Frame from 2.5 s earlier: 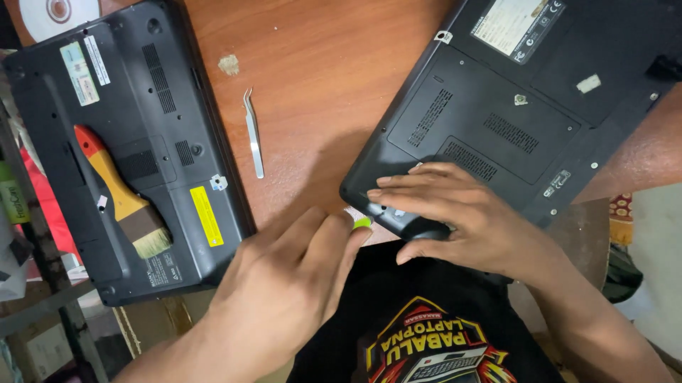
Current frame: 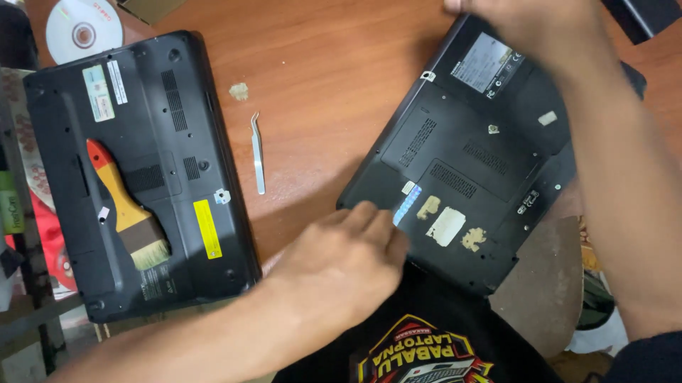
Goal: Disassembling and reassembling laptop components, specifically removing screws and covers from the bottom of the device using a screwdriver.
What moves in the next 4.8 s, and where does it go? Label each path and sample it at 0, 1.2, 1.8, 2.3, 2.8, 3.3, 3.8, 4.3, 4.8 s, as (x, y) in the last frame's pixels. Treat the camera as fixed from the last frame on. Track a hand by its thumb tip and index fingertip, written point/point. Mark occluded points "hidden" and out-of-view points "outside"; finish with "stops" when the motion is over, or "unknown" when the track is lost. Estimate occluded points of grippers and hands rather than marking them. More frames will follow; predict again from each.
green-handled screwdriver: hidden (306, 207) hidden hidden hidden hidden hidden hidden (367, 181)
left hand: (379, 257)/(380, 255) (305, 213)/(299, 218) (304, 226)/(322, 216) (349, 233)/(341, 216) (339, 250)/(362, 215) (329, 249)/(341, 233) (353, 233)/(335, 232) (338, 239)/(351, 217) (374, 184)/(361, 185)

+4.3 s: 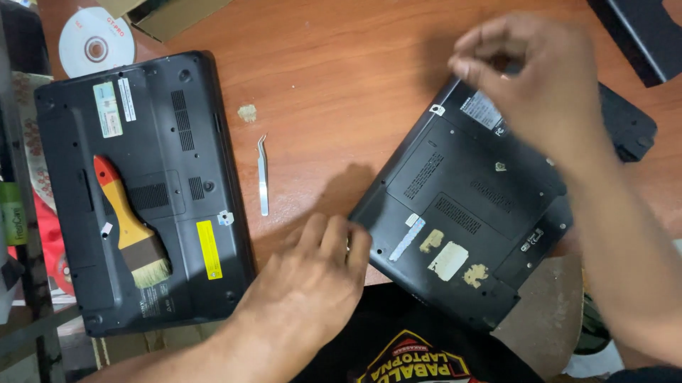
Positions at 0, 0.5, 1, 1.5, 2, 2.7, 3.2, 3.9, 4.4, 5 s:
green-handled screwdriver: hidden (365, 233) hidden hidden hidden hidden hidden hidden (431, 98) (439, 91)
left hand: (334, 270)/(348, 248) (372, 239)/(358, 235) (374, 232)/(366, 245) (355, 184)/(360, 183) (368, 200)/(413, 187) (375, 202)/(404, 184) (373, 194)/(384, 184) (367, 205)/(384, 199) (446, 94)/(422, 103) (451, 86)/(444, 91)
right hand: (449, 69)/(455, 52) (401, 223)/(411, 202) (402, 213)/(408, 198) (400, 190)/(386, 163) (403, 192)/(392, 185) (393, 176)/(381, 182) (441, 84)/(428, 71) outside (458, 124)/(450, 122) (450, 122)/(440, 127)

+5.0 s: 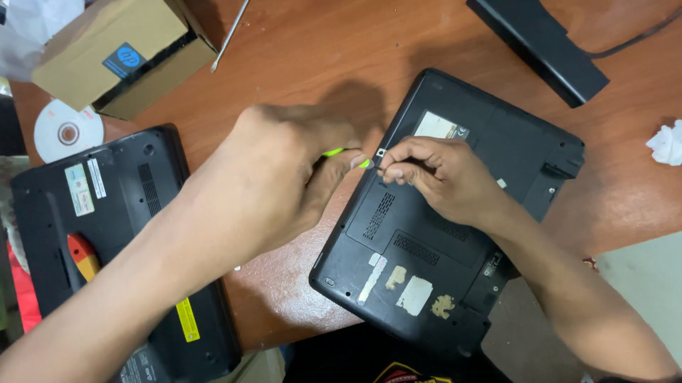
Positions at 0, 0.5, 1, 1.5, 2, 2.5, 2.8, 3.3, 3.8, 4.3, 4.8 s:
green-handled screwdriver: (350, 157) (355, 132) hidden hidden hidden hidden hidden hidden hidden (399, 117) (384, 134)
left hand: (358, 153)/(355, 156) (358, 118)/(348, 143) (357, 154)/(374, 154) (383, 144)/(393, 136) (363, 147)/(384, 152) (381, 162)/(385, 140) (392, 161)/(380, 146) (363, 139)/(379, 138) (370, 144)/(380, 154) (400, 119)/(379, 131) (382, 141)/(355, 154)
right hand: (390, 166)/(382, 171) (397, 138)/(376, 133) (396, 148)/(382, 148) (376, 161)/(370, 155) (390, 152)/(413, 152) (398, 100)/(389, 84) (388, 55)/(401, 44) (407, 18)/(414, 36) (428, 90)/(424, 111) (439, 115)/(428, 132) (410, 136)/(400, 149)

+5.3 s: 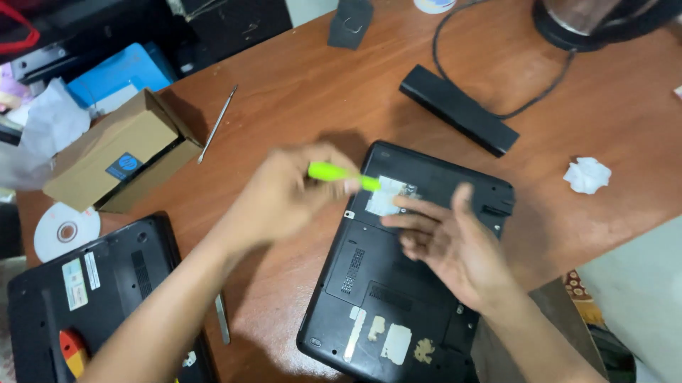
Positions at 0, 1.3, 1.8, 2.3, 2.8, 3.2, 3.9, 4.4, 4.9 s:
black laptop with worn white stickers: (405, 268) (416, 217) (378, 235) (384, 245) (396, 236) stops
green-handled screwdriver: (357, 179) (266, 334) outside (261, 375) (286, 360) (285, 360) (284, 360) hidden hidden
left hand: (361, 186)/(359, 183) (259, 339)/(268, 333) outside (261, 382)/(274, 378) outside/(284, 382) (277, 362)/(280, 347) (283, 369)/(298, 336) outside/(312, 369) (306, 362)/(305, 362)
right hand: (465, 192)/(397, 202) (488, 161)/(499, 181) (344, 314)/(342, 268) (331, 346)/(327, 305) (299, 353)/(288, 354) (314, 343)/(290, 341) (309, 334)/(301, 345) (323, 318)/(330, 328) (284, 329)/(306, 337)

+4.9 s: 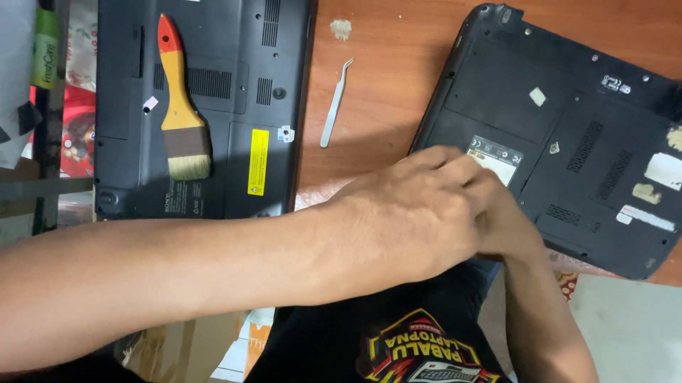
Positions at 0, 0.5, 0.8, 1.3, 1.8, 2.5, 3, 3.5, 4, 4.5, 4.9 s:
green-handled screwdriver: hidden hidden hidden hidden (406, 189) hidden hidden hidden (408, 57) (409, 84) (409, 101)
left hand: (446, 207)/(438, 207) (444, 212)/(470, 190) (451, 240)/(446, 239) (426, 230)/(438, 171) (396, 210)/(429, 201) (423, 197)/(433, 190) (441, 184)/(443, 196) (445, 191)/(448, 205) (433, 53)/(392, 53) outside outside
right hand: (433, 164)/(442, 186) (420, 221)/(414, 162) (438, 171)/(419, 178) (411, 192)/(409, 176) (413, 206)/(404, 179) (432, 187)/(421, 169) (435, 187)/(422, 183) (461, 180)/(460, 148) outside outside outside

